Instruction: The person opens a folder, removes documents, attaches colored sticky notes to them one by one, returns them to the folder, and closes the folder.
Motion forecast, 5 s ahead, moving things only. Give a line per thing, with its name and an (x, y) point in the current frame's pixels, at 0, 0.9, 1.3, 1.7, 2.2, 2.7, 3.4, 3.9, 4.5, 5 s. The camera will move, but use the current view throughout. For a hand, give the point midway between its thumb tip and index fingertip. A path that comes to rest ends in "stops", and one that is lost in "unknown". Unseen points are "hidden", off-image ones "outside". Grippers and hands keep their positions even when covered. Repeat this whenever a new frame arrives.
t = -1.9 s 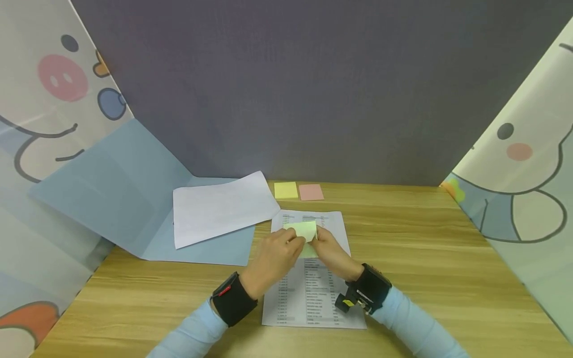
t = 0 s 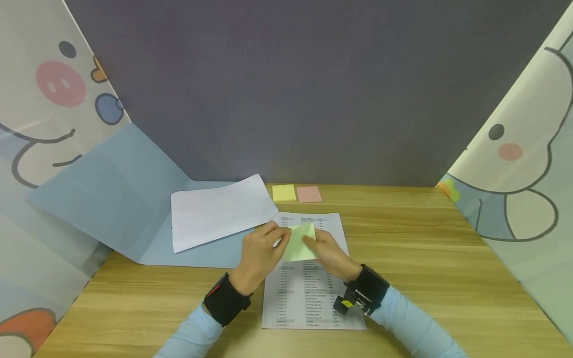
green sticky note pad: (299, 245) (299, 247) (309, 242) (355, 225) (358, 214) (349, 206) (339, 197) stops
single green sticky note: (294, 228) (285, 228) hidden hidden hidden hidden hidden (282, 237) (296, 255) (300, 259)
left hand: (285, 236) (279, 231) (279, 232) (281, 238) (282, 242) (281, 241) (284, 244) (284, 245) (299, 272) (303, 273)
right hand: (299, 239) (300, 243) (311, 238) (360, 224) (372, 213) unknown

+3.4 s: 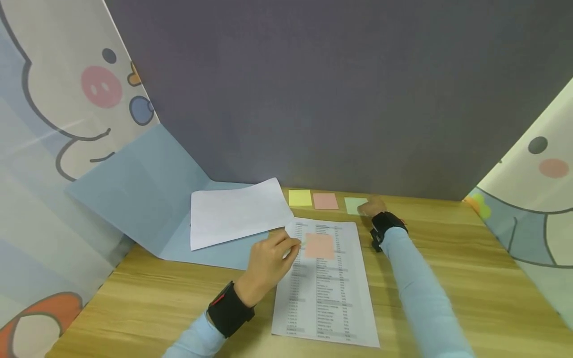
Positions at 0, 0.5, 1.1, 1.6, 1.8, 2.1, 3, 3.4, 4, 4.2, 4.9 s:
single green sticky note: hidden (295, 242) (308, 261) (312, 266) (312, 269) (313, 274) (324, 290) (325, 284) (324, 279) stops
left hand: (296, 249) (296, 251) (310, 279) (313, 281) (301, 261) (297, 259) (305, 274) (304, 270) stops
right hand: (365, 206) (335, 233) (325, 260) (331, 257) (333, 259) (332, 265) (339, 280) (337, 276) stops

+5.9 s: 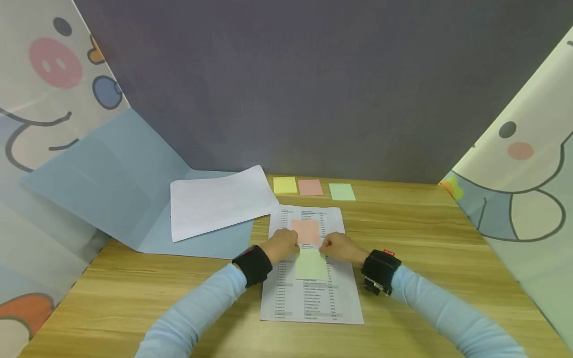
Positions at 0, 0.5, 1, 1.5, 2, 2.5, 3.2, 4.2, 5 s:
left hand: (295, 253) (295, 253) (297, 252) (312, 268) (306, 268) (298, 269) stops
right hand: (324, 256) (323, 256) (324, 256) (324, 255) (326, 243) (324, 247) (323, 248) (322, 241) (323, 252)

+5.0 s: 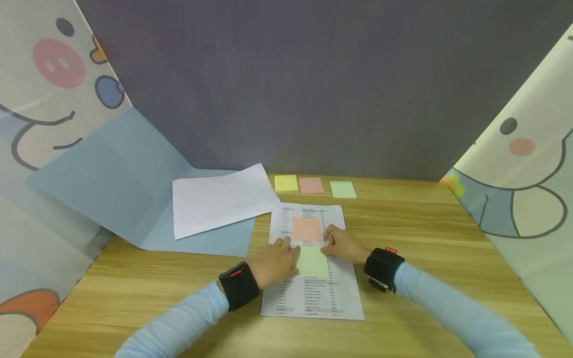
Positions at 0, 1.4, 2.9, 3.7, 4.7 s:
right hand: (323, 249) (316, 258) (323, 262) (315, 259) (325, 259)

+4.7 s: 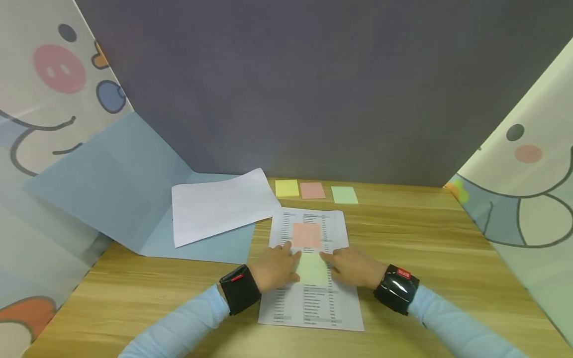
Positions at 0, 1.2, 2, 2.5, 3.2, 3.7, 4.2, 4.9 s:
left hand: (300, 272) (284, 285) (284, 286) (284, 286) (195, 196) (161, 210) (162, 213) (169, 203)
right hand: (326, 267) (364, 245) (352, 263) (343, 280) stops

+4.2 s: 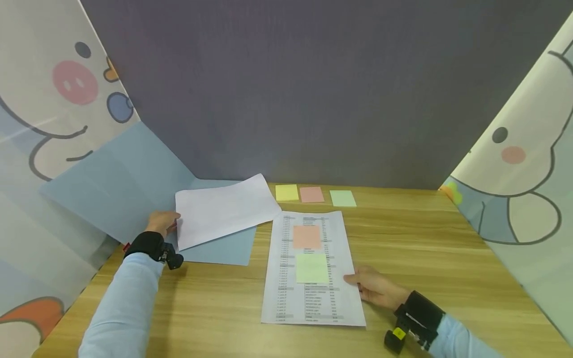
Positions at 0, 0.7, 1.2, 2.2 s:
white sheet with yellow sticky note: (227, 212) (225, 204) (232, 196) (272, 208)
left hand: (167, 218) (174, 207) (181, 193) (235, 215)

